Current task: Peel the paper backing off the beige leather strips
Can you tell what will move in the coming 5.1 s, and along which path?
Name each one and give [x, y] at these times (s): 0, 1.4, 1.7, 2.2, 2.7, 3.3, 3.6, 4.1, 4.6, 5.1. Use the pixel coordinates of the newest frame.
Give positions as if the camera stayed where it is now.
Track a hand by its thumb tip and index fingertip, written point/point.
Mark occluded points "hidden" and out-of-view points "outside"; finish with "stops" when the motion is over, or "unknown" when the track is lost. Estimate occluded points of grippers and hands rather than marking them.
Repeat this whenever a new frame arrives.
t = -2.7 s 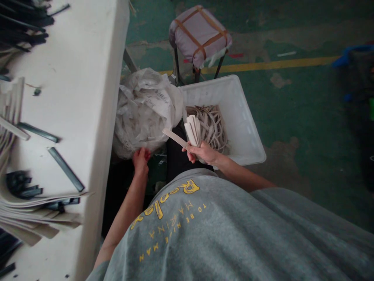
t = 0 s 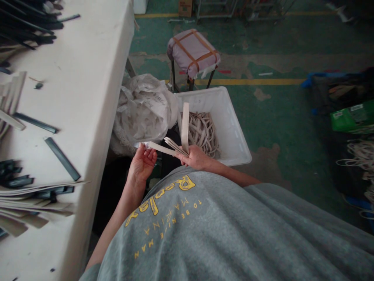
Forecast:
bundle of beige leather strips: [183, 145] [184, 145] [187, 144] [182, 158] [180, 149] [173, 145] [160, 148] [166, 146] [167, 143] [169, 143]
beige leather strip: [163, 150] [167, 163] [162, 167] [144, 207] [159, 169] [162, 163] [155, 163] [153, 163] [154, 160] [155, 160]
translucent white backing film: [142, 145] [144, 151] [129, 160] [75, 199] [138, 174] [146, 166] [140, 166] [132, 166] [134, 163] [137, 162]
left hand: [141, 143]/[145, 145] [154, 157]/[157, 158] [152, 170]/[152, 173] [142, 209]/[139, 204] [149, 172]/[147, 171] [158, 163]/[154, 168] [155, 163]/[152, 167] [148, 162]/[145, 166] [145, 161]/[142, 165] [149, 161]/[145, 164]
right hand: [174, 156]/[180, 161] [177, 161]/[183, 167] [177, 163]/[183, 166] [174, 185]/[177, 184] [171, 165]/[179, 169] [170, 162]/[175, 159] [162, 162]/[168, 164] [164, 162]/[170, 165] [167, 159]/[173, 164] [168, 158]/[173, 163]

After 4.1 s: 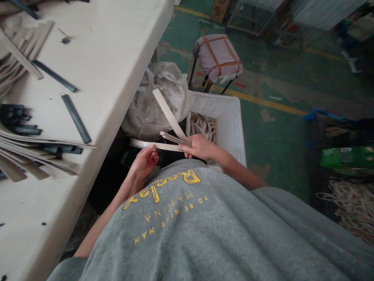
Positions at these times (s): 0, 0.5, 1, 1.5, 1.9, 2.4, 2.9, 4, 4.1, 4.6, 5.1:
bundle of beige leather strips: [181, 134] [182, 132] [183, 133] [186, 134] [182, 135] [201, 126] [178, 123] [220, 101] [219, 97] [210, 95] [213, 107]
beige leather strip: [163, 147] [164, 145] [165, 145] [168, 143] [170, 145] [168, 141] [166, 142] [184, 158] [185, 159] [191, 147] [187, 137]
translucent white backing film: [142, 144] [144, 143] [148, 142] [151, 139] [158, 142] [156, 139] [163, 141] [178, 129] [180, 127] [190, 127] [189, 132]
left hand: [158, 145]/[155, 148] [155, 144]/[151, 146] [159, 144]/[155, 146] [156, 141]/[153, 143] [169, 145]/[164, 146] [161, 141]/[157, 143] [172, 145]/[168, 141] [186, 140]/[187, 141] [188, 141]/[188, 143] [195, 133]/[193, 124] [195, 134]/[188, 142]
right hand: [175, 149]/[179, 154] [177, 147]/[181, 153] [179, 146]/[181, 152] [184, 149]/[184, 154] [177, 146]/[181, 155] [186, 139]/[181, 136] [177, 148]/[174, 148] [207, 113]/[202, 115] [203, 112]/[198, 114] [192, 111]/[187, 116] [195, 112]/[187, 113]

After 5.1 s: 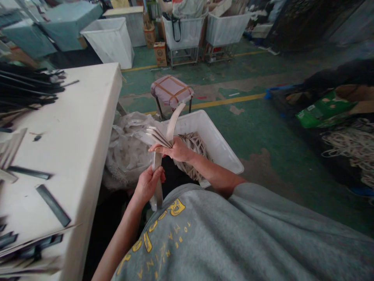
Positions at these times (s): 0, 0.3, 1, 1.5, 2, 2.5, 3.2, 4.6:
bundle of beige leather strips: [167, 139] [169, 142] [189, 134] [205, 120] [208, 113] [144, 157] [133, 178] [173, 149]
beige leather strip: [157, 173] [158, 180] [171, 157] [185, 138] hidden hidden hidden hidden
translucent white backing film: [157, 168] [158, 174] [170, 160] [183, 144] hidden hidden hidden hidden
beige leather strip: hidden hidden hidden hidden hidden hidden [119, 187] [161, 150]
left hand: [164, 167]/[163, 175] [164, 166]/[163, 173] [168, 171]/[168, 176] [163, 181]/[156, 173] [159, 188]/[154, 180] [164, 189]/[162, 176] [127, 183]/[127, 186] unknown
right hand: [153, 151]/[149, 152] [155, 154]/[151, 155] [176, 137]/[171, 140] [187, 129]/[181, 128] [193, 125]/[189, 129] [135, 168]/[136, 179] [125, 200]/[138, 197] [163, 157]/[163, 163]

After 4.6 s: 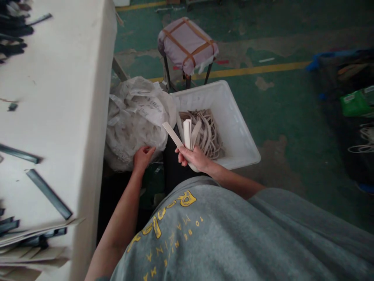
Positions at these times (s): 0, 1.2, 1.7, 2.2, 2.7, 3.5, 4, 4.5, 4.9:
bundle of beige leather strips: [189, 137] [164, 138] [158, 138] [142, 115] [164, 118] [197, 164] [185, 167] [178, 186] [169, 191]
beige leather strip: [174, 137] [145, 145] [139, 142] [119, 123] [139, 121] [176, 169] [173, 175] [154, 212] [142, 213]
translucent white backing film: hidden [153, 168] [154, 169] [145, 160] [153, 155] [156, 155] [156, 163] [100, 194] [82, 195]
right hand: [177, 147]/[175, 153] [154, 154]/[153, 157] [147, 154]/[146, 159] [128, 135]/[130, 141] [149, 136]/[153, 145] [190, 181]/[194, 189] [179, 188]/[184, 191] [174, 217]/[185, 215] [164, 226]/[179, 216]

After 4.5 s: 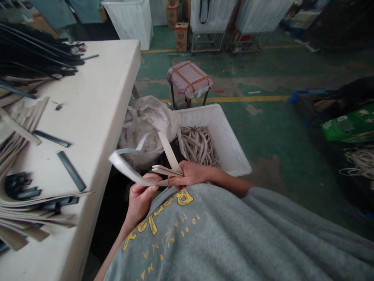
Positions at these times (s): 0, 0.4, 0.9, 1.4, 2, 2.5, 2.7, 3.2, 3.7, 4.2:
bundle of beige leather strips: [173, 166] [166, 166] [173, 161] [169, 158] [168, 157] [167, 156] [173, 142] [169, 153] [237, 130] [180, 126]
beige leather strip: [153, 183] [145, 181] [159, 177] [154, 173] [159, 169] [159, 167] [163, 168] [159, 162] [189, 164] [172, 180]
translucent white backing film: [119, 161] [107, 160] [143, 174] [137, 171] [148, 166] [155, 165] [151, 164] [158, 162] [181, 164] [161, 153]
left hand: [157, 186]/[156, 183] [149, 185]/[147, 182] [149, 176]/[149, 177] [143, 170]/[141, 174] [152, 167]/[151, 168] [159, 166]/[158, 167] [155, 163]/[154, 166] [163, 165]/[163, 164] [142, 161]/[145, 154] [168, 163]/[171, 160]
right hand: [168, 186]/[177, 190] [160, 187]/[172, 188] [167, 177]/[176, 182] [163, 176]/[169, 180] [163, 171]/[170, 177] [161, 171]/[170, 175] [164, 159]/[164, 163] [166, 172]/[164, 172] [225, 148]/[221, 150] [172, 139]/[171, 145]

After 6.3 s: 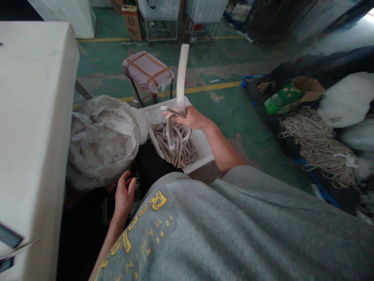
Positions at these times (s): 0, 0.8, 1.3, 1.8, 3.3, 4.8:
bundle of beige leather strips: [179, 108] [124, 162] [125, 162] [150, 150] [130, 137] [139, 146]
translucent white backing film: hidden hidden hidden hidden [100, 166] [115, 164]
left hand: [134, 179]/[130, 173] [126, 174]/[126, 170] [114, 169]/[114, 176] [116, 152]/[109, 150] [107, 176]/[110, 175] [114, 161]/[118, 162]
right hand: [169, 119]/[166, 118] [118, 186]/[127, 183] [119, 177]/[127, 180] [144, 158]/[147, 167] [127, 146]/[132, 148] [131, 158]/[134, 165]

